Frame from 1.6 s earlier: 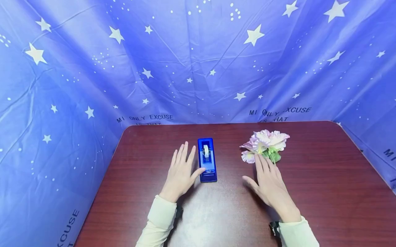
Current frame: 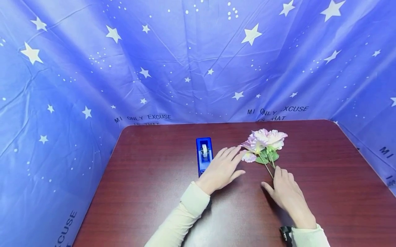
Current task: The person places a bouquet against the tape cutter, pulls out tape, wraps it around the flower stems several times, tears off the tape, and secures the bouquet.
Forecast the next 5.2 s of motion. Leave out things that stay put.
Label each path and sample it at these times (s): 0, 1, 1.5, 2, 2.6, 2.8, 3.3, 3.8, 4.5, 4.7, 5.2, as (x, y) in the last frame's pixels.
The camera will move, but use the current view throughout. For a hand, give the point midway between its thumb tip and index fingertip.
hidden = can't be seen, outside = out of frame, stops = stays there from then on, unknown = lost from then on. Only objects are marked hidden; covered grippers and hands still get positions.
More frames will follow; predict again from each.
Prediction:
left hand: (250, 162) (269, 168) (279, 167) (283, 172) (282, 176) stops
right hand: (276, 177) (284, 186) (286, 189) (286, 189) (285, 189) (285, 190) (287, 190) (287, 193) (287, 194) (287, 194) (285, 190)

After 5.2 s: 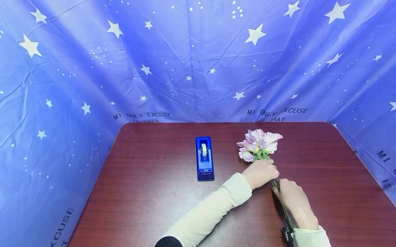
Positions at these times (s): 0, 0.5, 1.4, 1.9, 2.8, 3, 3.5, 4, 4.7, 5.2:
bouquet of pale pink flowers: (260, 148) (256, 146) (249, 143) (244, 141) (233, 140) (230, 141) (223, 144) (215, 147) (203, 153) (195, 158)
left hand: (279, 178) (277, 176) (273, 173) (268, 170) (260, 167) (259, 167) (255, 167) (249, 169) (237, 172) (232, 174)
right hand: (283, 191) (281, 188) (275, 185) (270, 181) (262, 177) (261, 176) (257, 176) (251, 174) (242, 176) (238, 177)

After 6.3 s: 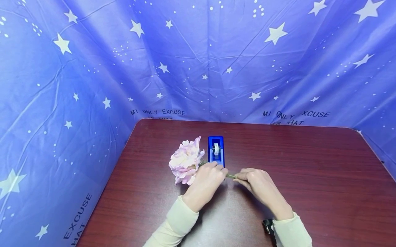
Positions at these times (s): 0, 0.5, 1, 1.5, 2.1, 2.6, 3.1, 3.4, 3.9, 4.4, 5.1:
bouquet of pale pink flowers: (191, 163) (186, 167) (181, 170) stops
left hand: (228, 176) (220, 177) (215, 181) (214, 180) stops
right hand: (240, 181) (236, 182) (232, 184) (233, 183) (233, 181) (231, 179) (230, 180) (230, 175) (225, 170) (224, 169) (223, 168)

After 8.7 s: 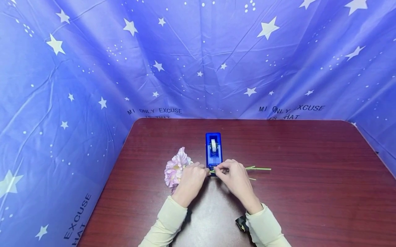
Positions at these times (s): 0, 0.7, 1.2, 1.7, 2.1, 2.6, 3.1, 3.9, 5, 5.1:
right hand: (221, 170) (220, 173) (221, 175) (220, 177) (219, 178) (220, 179) (221, 179) (224, 180) (226, 178) (226, 177)

